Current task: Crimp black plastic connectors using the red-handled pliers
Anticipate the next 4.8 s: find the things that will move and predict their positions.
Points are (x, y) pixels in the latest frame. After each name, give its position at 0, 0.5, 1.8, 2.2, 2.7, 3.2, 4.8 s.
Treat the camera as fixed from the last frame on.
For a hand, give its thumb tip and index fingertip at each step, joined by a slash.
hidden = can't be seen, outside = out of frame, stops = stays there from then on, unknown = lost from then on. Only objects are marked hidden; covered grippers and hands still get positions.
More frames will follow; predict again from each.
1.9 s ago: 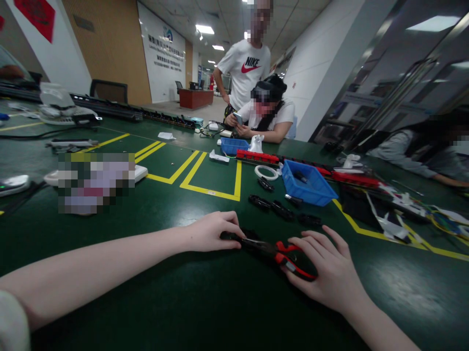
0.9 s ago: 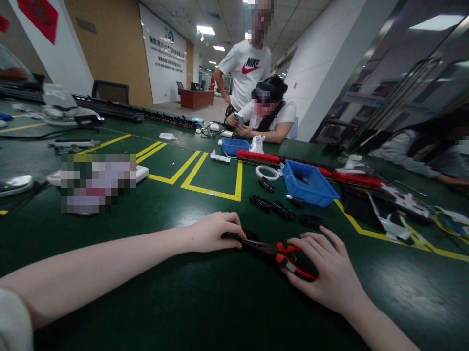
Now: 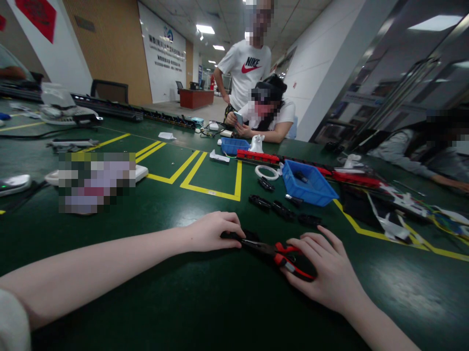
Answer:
red-handled pliers: (280, 254) (281, 254) (280, 255) (282, 252) (284, 251) (280, 253) (293, 249)
black plastic connector: (239, 235) (238, 234) (239, 235) (238, 234) (239, 235) (238, 234) (261, 249)
left hand: (239, 246)/(244, 240) (238, 246)/(242, 240) (238, 248)/(243, 241) (239, 247)/(244, 241) (239, 245)/(246, 241) (238, 245)/(245, 241) (240, 233)/(257, 206)
right hand: (287, 265)/(287, 243) (286, 265)/(287, 243) (286, 266)/(285, 245) (288, 263)/(287, 238) (289, 263)/(288, 238) (287, 264)/(285, 242) (296, 260)/(299, 237)

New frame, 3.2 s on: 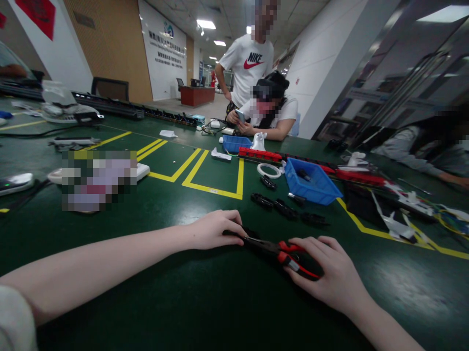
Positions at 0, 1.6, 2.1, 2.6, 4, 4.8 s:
red-handled pliers: (284, 252) (296, 249) (294, 250) (292, 246) (289, 251) (288, 253)
black plastic connector: (240, 233) (265, 249) (265, 249) (265, 249) (245, 236) (246, 235)
left hand: (241, 244)/(248, 240) (244, 233)/(262, 205) unknown
right hand: (290, 263)/(289, 241) (300, 260)/(303, 236) (299, 264)/(300, 238) (298, 258)/(298, 234) (291, 260)/(292, 237) (288, 262)/(291, 241)

